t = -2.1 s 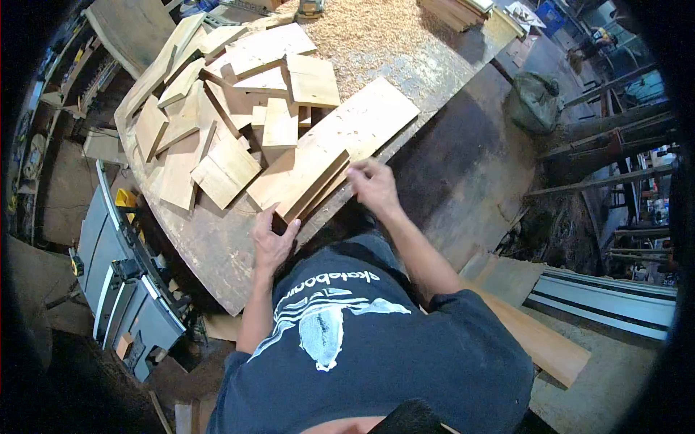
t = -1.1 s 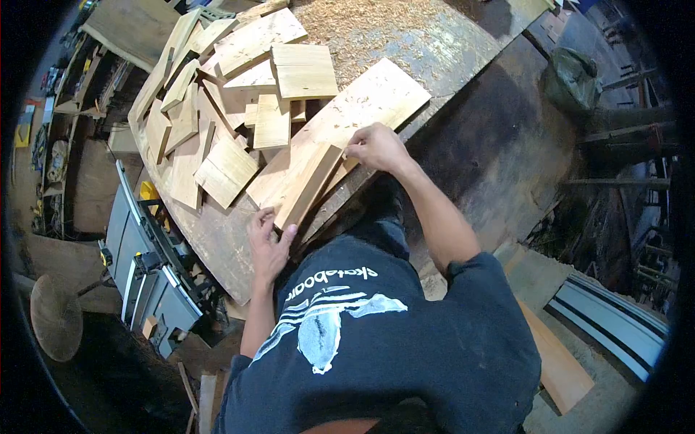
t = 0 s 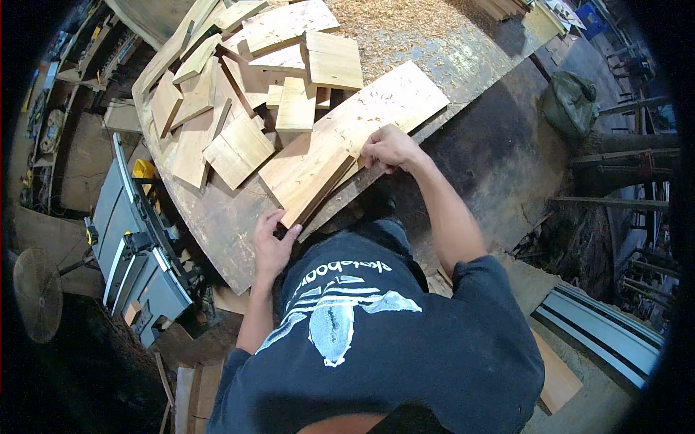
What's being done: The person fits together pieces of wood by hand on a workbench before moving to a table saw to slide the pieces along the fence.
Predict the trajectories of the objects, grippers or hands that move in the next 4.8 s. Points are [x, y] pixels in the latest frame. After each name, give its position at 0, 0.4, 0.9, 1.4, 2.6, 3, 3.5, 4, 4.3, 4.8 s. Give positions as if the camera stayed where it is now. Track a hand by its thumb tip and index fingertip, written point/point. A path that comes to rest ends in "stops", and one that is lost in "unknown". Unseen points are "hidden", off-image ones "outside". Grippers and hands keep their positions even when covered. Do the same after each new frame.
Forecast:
left hand: [298, 228]/[285, 212] [295, 226]/[282, 210] [296, 227]/[285, 210] [295, 227]/[284, 211] [237, 242]/[221, 237] stops
right hand: [364, 153]/[368, 159] [362, 156]/[367, 157] [351, 150]/[367, 148] [362, 161]/[373, 155] [458, 92]/[479, 96] [462, 90]/[481, 101] stops

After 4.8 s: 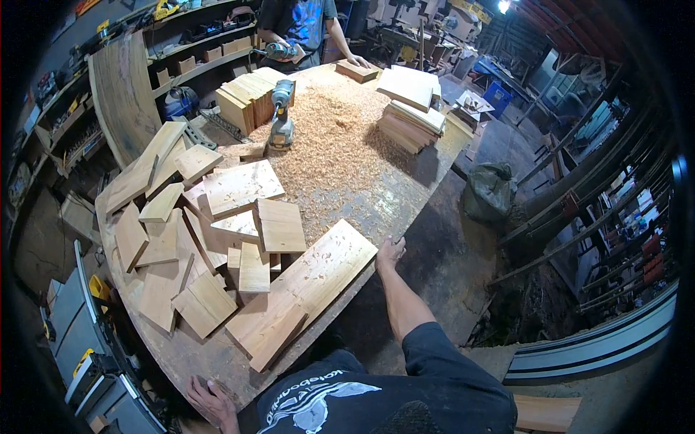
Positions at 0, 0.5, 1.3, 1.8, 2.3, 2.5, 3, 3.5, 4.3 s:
left hand: [209, 383]/[195, 379] [208, 384]/[194, 380] [209, 384]/[194, 380] [210, 385]/[195, 381] [210, 384]/[195, 380] [210, 384]/[196, 381] [210, 385]/[196, 382] [270, 376]/[234, 359] [307, 347]/[281, 339]

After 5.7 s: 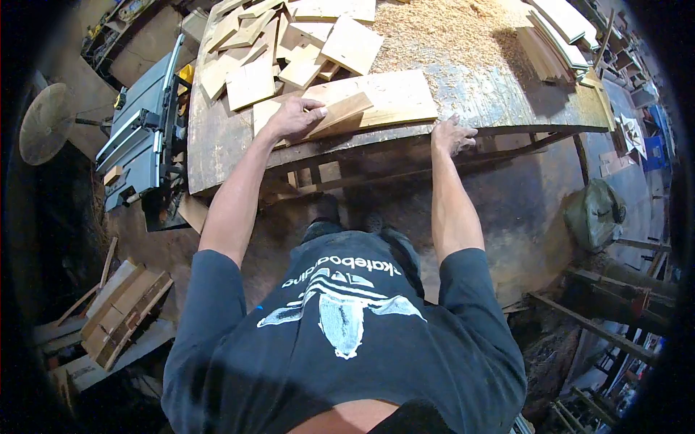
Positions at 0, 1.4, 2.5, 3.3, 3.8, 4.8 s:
narrow wooden block: [330, 115] [326, 114] [327, 114] [327, 113] [327, 114] [360, 127]
left hand: [325, 111]/[323, 107] [321, 109]/[320, 107] [322, 109]/[320, 106] [320, 108]/[318, 107] [322, 109]/[319, 108] [357, 123]/[360, 126]
right hand: [455, 116]/[478, 136] [454, 115]/[476, 134] [454, 115]/[475, 133] [454, 115]/[477, 133] [456, 115]/[471, 131] [384, 138]/[385, 106]

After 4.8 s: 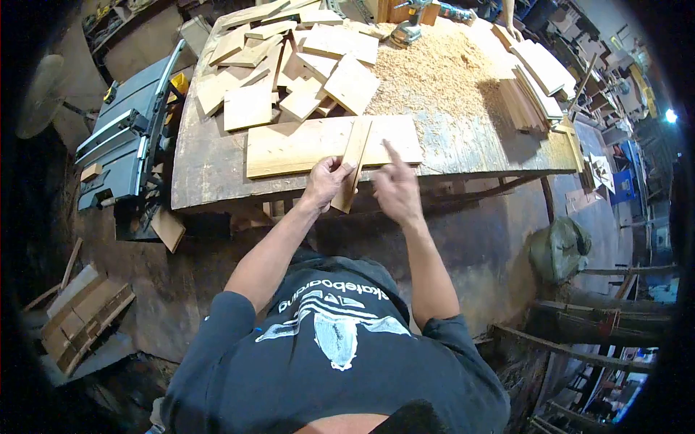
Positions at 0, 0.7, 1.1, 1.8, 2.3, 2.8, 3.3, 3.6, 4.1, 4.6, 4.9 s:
narrow wooden block: [352, 165] [348, 169] [357, 176] [349, 176] [348, 174] [326, 174] [342, 183] [345, 185] [343, 186] [329, 191] [328, 193]
left hand: [354, 162]/[354, 164] [342, 164]/[347, 162] [343, 176]/[348, 172] [333, 170]/[352, 172] [332, 166]/[341, 165] [316, 175]/[331, 160] [333, 189]/[334, 177] [336, 191]/[336, 190] [336, 185]/[338, 190] [322, 187]/[321, 182] [319, 189]/[320, 184]
right hand: [379, 179]/[382, 149] [353, 184]/[363, 160] [366, 177]/[363, 169] [361, 172]/[356, 170] [347, 194]/[359, 164] [333, 207]/[337, 190] [347, 191]/[356, 180] [359, 190]/[358, 176] [355, 206]/[353, 181] [319, 213]/[325, 204] [316, 212]/[321, 194]

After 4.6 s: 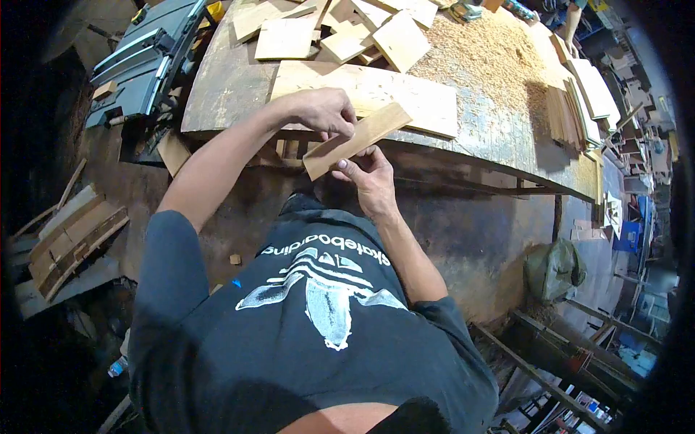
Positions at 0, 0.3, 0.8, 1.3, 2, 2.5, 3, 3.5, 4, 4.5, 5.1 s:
narrow wooden block: [357, 140] [356, 141] [361, 145] [379, 137] [381, 135] [387, 112] [346, 89] [348, 92] [360, 103] stops
left hand: [351, 133]/[350, 129] [347, 135]/[349, 130] [356, 138]/[350, 133] [364, 149]/[383, 125] [365, 167]/[387, 116] [364, 131]/[387, 97] [328, 97]/[338, 67] [329, 98]/[325, 79] [341, 107]/[339, 98] stops
right hand: [341, 160]/[349, 152] [338, 158]/[347, 141] [342, 161]/[352, 147] [362, 150]/[369, 143] [363, 148]/[370, 136] [368, 131]/[377, 113] [363, 162]/[369, 148] [368, 158]/[374, 145] [397, 118]/[399, 105] stops

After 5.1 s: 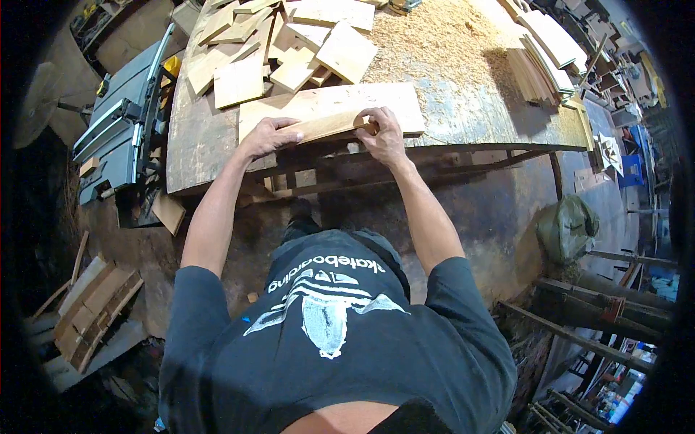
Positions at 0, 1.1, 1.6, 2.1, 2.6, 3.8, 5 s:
left hand: [304, 138]/[299, 127] [303, 137]/[299, 129] [302, 137]/[298, 129] [301, 134]/[301, 128] [299, 134]/[299, 127] [305, 133]/[302, 117] [323, 149]/[316, 129]

